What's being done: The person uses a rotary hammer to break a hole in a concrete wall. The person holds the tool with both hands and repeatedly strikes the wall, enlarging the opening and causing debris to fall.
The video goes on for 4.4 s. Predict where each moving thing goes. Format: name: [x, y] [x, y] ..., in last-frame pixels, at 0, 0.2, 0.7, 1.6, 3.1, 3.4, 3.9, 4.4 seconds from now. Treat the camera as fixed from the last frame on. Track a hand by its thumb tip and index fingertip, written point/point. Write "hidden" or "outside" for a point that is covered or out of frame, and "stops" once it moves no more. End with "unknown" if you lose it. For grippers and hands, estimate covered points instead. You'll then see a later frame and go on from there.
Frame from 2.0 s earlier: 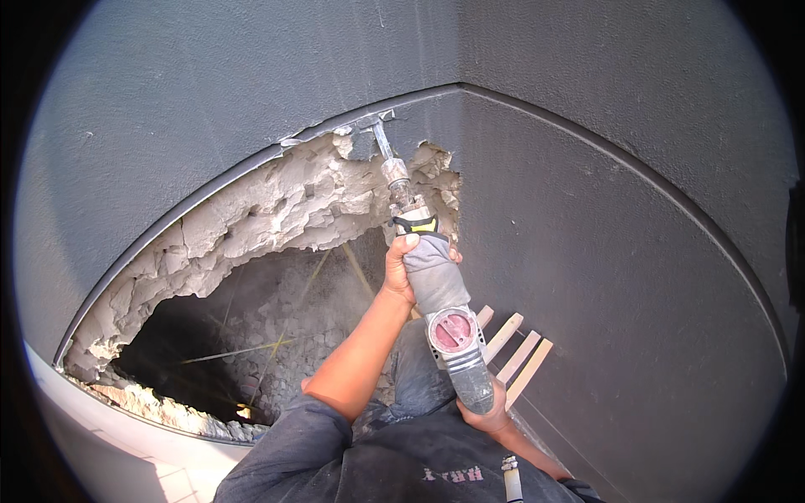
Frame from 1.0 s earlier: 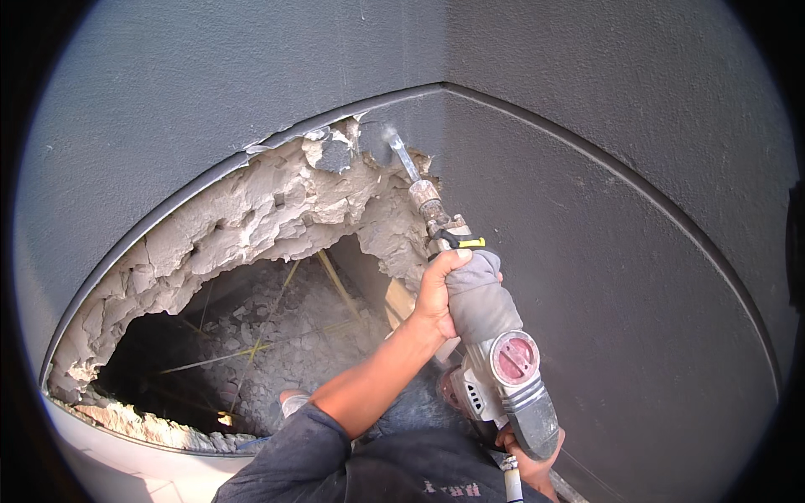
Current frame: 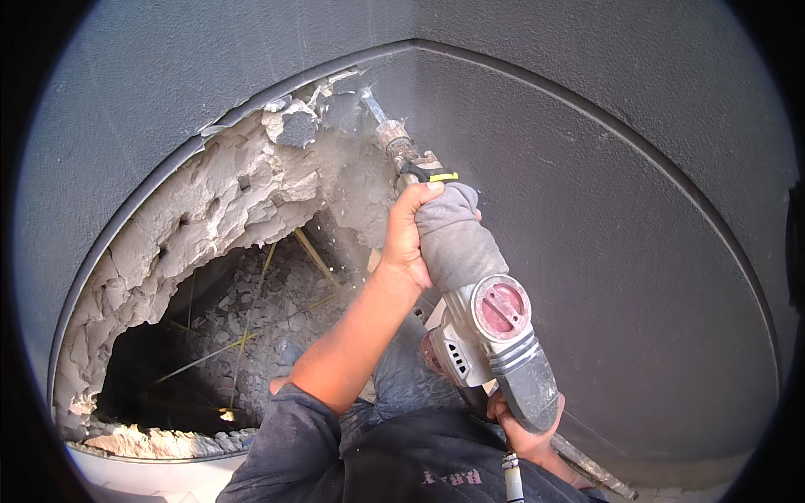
gray and red rotary hammer: [474, 279] [490, 299] [553, 392] [495, 243] [598, 289] [590, 259] [589, 268] [545, 272]
left hand: [435, 189]/[462, 198] [452, 200]/[479, 210] [540, 321]/[549, 314] [474, 168]/[491, 182] [582, 214]/[583, 225] [580, 194]/[580, 204] [577, 194]/[577, 206] [536, 189]/[541, 200]
right hand: [502, 411]/[501, 410] [518, 421]/[515, 418] [561, 464]/[561, 450] [524, 351]/[521, 346] [612, 381]/[608, 367] [599, 355]/[597, 344] [596, 367]/[592, 358] [549, 378]/[547, 361]

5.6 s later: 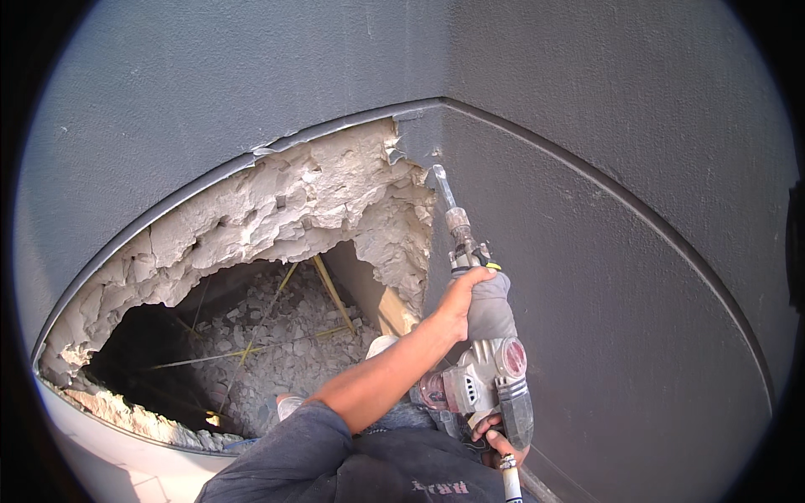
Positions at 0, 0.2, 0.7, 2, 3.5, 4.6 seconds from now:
gray and red rotary hammer: [491, 342] [481, 313] [472, 259] [481, 278] [413, 338] [362, 297]
left hand: [490, 271]/[497, 279] [476, 237]/[488, 250] [462, 204]/[475, 216] [476, 223]/[485, 231] [401, 282]/[417, 290] [347, 248]/[370, 259]
right hand: [492, 434]/[493, 417] [482, 414]/[486, 400] [476, 349]/[478, 345] [480, 355]/[479, 349] [425, 423]/[426, 413] [353, 391]/[363, 373]

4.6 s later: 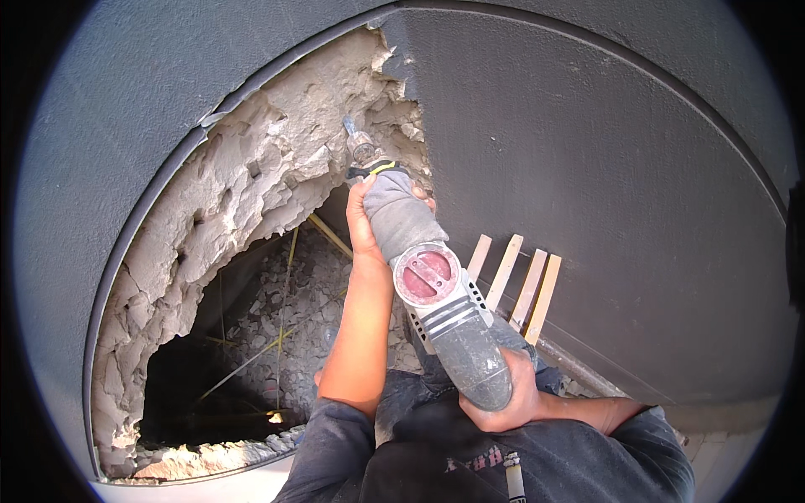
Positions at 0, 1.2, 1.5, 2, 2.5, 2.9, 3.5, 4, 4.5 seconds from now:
gray and red rotary hammer: [419, 251] [566, 253] [549, 207] [469, 236] [425, 260] [244, 398] [141, 160] [157, 115] [139, 100]
left hand: [364, 184]/[405, 189] [516, 179]/[528, 185] [488, 142]/[501, 148] [418, 176]/[441, 177] [344, 183]/[370, 182] [185, 257]/[217, 247] [139, 189]/[154, 157] [169, 136]/[199, 96] [167, 118]/[192, 84]
right hand: [460, 402]/[464, 369] [617, 362]/[607, 344] [623, 293]/[612, 280] [535, 323]/[529, 306] [534, 401]/[538, 342] outside unknown

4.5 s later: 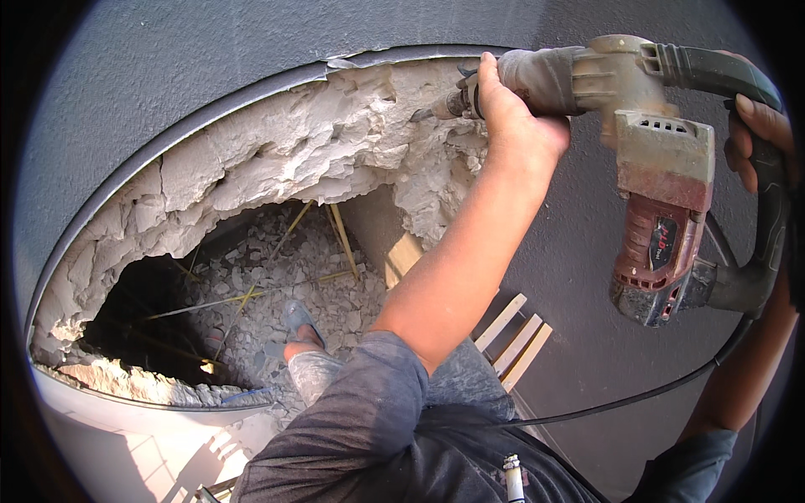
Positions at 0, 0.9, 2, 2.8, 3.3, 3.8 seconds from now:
gray and red rotary hammer: [625, 101] [647, 287] [631, 286] [565, 353] [472, 348] [502, 334]
left hand: [482, 62]/[525, 60] [593, 203]/[605, 207] [599, 215]/[602, 224] [510, 276]/[531, 275] [415, 259]/[451, 262] [438, 246]/[480, 252]
right hand: [749, 120]/[738, 107] [689, 367]/[700, 322] [668, 371]/[661, 339] [595, 444]/[624, 405] [516, 453]/[556, 412] [545, 452]/[577, 390]

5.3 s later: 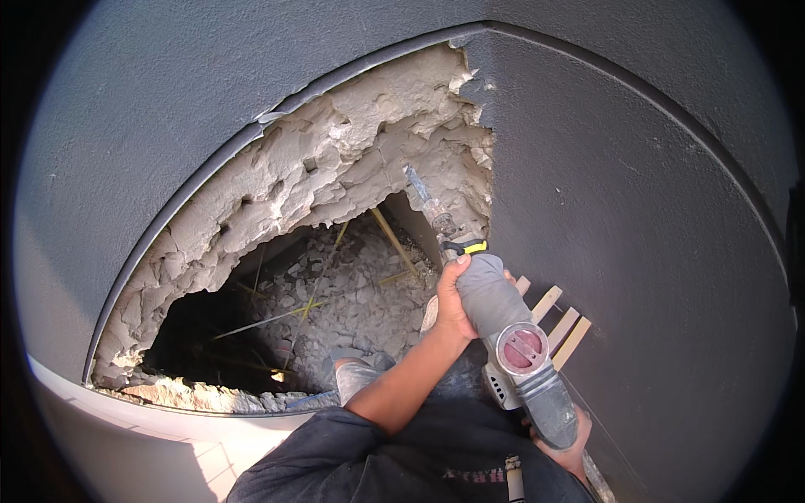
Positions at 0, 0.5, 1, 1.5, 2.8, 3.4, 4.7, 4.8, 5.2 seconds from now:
gray and red rotary hammer: [507, 327] [464, 297] [378, 245] [473, 316] [584, 180] [605, 293] [526, 236] [517, 238] [504, 218]
left hand: [462, 257]/[494, 263] [429, 219]/[466, 234] [364, 178]/[395, 183] [452, 244]/[478, 256] [557, 130]/[565, 144] [590, 230]/[594, 238] [508, 198]/[520, 207] [502, 198]/[516, 207] [491, 189]/[508, 198]
right hand: [530, 435]/[543, 412] [477, 427]/[498, 406] [379, 355]/[402, 329] [484, 425]/[504, 405] [602, 260]/[610, 245] [605, 388]/[614, 366] [538, 297]/[539, 288] [526, 298]/[530, 289] [498, 276]/[511, 264]

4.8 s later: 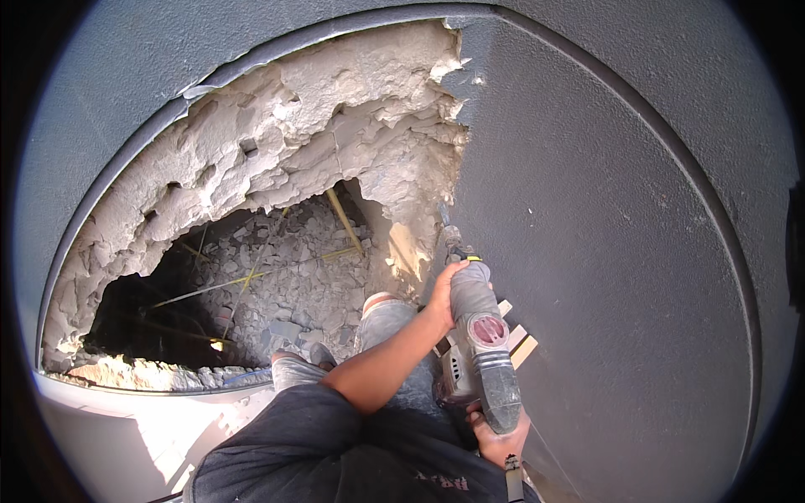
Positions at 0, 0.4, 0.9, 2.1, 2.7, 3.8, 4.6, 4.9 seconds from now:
gray and red rotary hammer: [479, 319] [466, 285] [462, 241] [486, 238] [486, 199] [551, 268] [512, 204] [509, 203]
left hand: [467, 251]/[484, 262] [453, 230]/[475, 244] [451, 193]/[467, 205] [467, 187]/[484, 202] [469, 159]/[482, 173] [532, 220]/[536, 233] [492, 162]/[503, 178] [491, 157]/[500, 171]
right hand: [478, 413]/[485, 399] [444, 382]/[465, 360] [461, 321]/[468, 313] [491, 325]/[497, 315] [492, 264]/[497, 254] [559, 352]/[561, 344] [522, 288]/[527, 281] [520, 278]/[523, 275]

